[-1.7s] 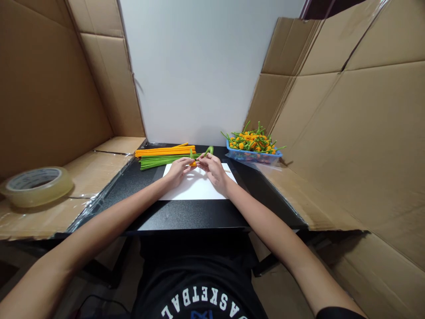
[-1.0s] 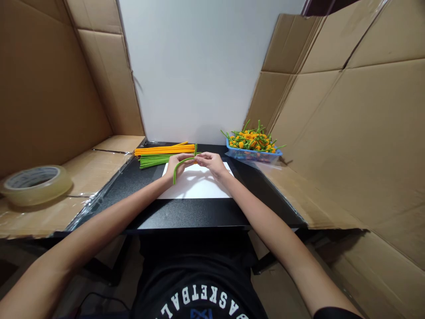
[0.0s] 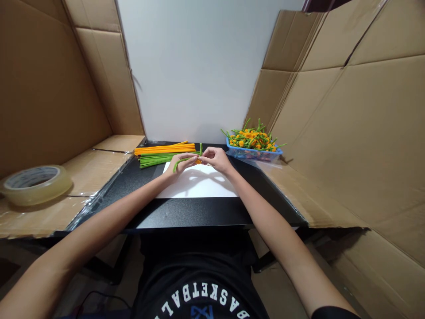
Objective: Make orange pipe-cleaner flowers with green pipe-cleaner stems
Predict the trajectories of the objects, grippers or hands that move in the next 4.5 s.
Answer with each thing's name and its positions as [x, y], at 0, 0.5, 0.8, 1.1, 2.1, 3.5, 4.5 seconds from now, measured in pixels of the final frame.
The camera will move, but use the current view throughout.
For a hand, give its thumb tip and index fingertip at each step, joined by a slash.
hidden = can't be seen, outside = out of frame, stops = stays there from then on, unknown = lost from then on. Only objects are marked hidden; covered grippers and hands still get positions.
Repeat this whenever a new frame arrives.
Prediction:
left hand: [198, 157]/[199, 157] [198, 159]/[197, 154] [198, 157]/[195, 152] [198, 158]/[196, 152] [198, 155]/[195, 154] [194, 151]/[187, 154] [197, 154]/[194, 154]
right hand: [197, 158]/[203, 159] [199, 159]/[199, 158] [196, 155]/[198, 155] [196, 156]/[197, 157] stops

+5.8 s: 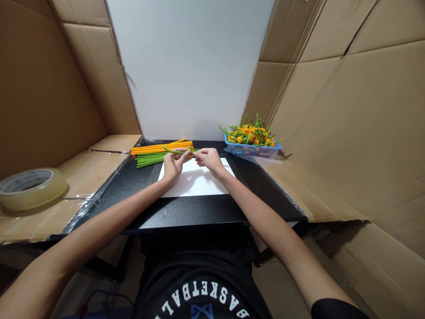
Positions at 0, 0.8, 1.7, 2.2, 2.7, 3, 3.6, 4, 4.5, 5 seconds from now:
left hand: [192, 151]/[189, 151] [191, 150]/[187, 152] [190, 150]/[187, 152] [193, 160]/[193, 156] [194, 156]/[194, 154] [194, 155]/[193, 157] [197, 153]/[194, 153] [192, 151]/[191, 155] stops
right hand: [192, 153]/[194, 156] [192, 152]/[193, 155] [195, 152]/[193, 150] [199, 149]/[196, 149] [195, 148]/[193, 147] [194, 149]/[191, 148] [194, 146]/[194, 146] [193, 149]/[191, 148] [194, 148]/[201, 138] [193, 149]/[193, 147]

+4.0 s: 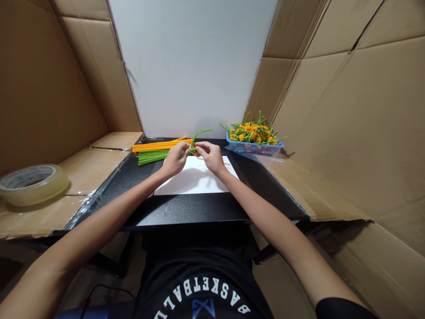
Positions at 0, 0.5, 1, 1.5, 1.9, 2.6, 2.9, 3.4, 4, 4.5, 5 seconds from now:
right hand: [194, 147]/[193, 146] [195, 145]/[202, 135] [194, 146]/[194, 145] [195, 148]/[197, 147] stops

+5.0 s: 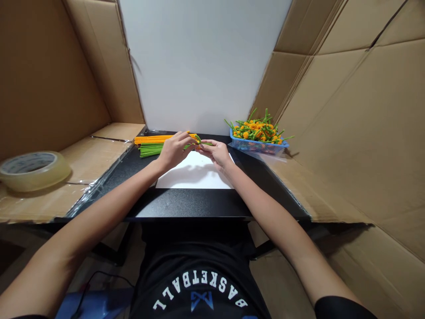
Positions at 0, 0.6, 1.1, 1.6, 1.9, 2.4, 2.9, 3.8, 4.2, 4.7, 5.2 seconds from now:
left hand: [196, 144]/[196, 144] [193, 150]/[196, 150] [195, 151]/[194, 154] [195, 151]/[196, 154] [194, 151]/[195, 154] [195, 151]/[198, 151] [196, 153]/[198, 154] [195, 152]/[195, 155] [196, 153]/[198, 152] [200, 150]/[197, 146] [199, 150]/[197, 145]
right hand: [198, 145]/[201, 142] [196, 149]/[199, 146] [197, 149]/[200, 146] [196, 148]/[200, 145] [196, 149]/[200, 146] [196, 151]/[201, 146] [198, 152]/[200, 146] [199, 154]/[199, 149] [200, 152]/[200, 148] [200, 149]/[202, 150] [201, 148]/[199, 151]

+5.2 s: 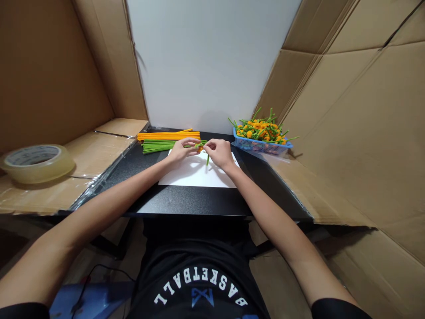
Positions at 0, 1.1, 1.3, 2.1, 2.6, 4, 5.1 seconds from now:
left hand: [202, 148]/[200, 143] [202, 155]/[198, 148] [204, 153]/[199, 147] [204, 155]/[201, 151] [208, 157]/[203, 151] [206, 148]/[203, 146] [201, 144]/[201, 145]

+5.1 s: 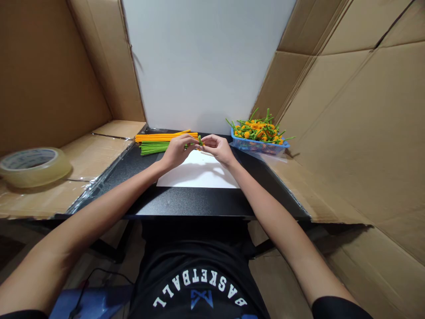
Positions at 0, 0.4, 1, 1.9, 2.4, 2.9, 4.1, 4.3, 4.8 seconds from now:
right hand: [198, 148]/[201, 142] [198, 150]/[202, 144] [198, 152]/[199, 146] [197, 147]/[198, 145] [198, 148]/[196, 147] [199, 148]/[197, 147] [199, 149]/[197, 150] [200, 149]/[196, 149] [202, 148]/[199, 150]

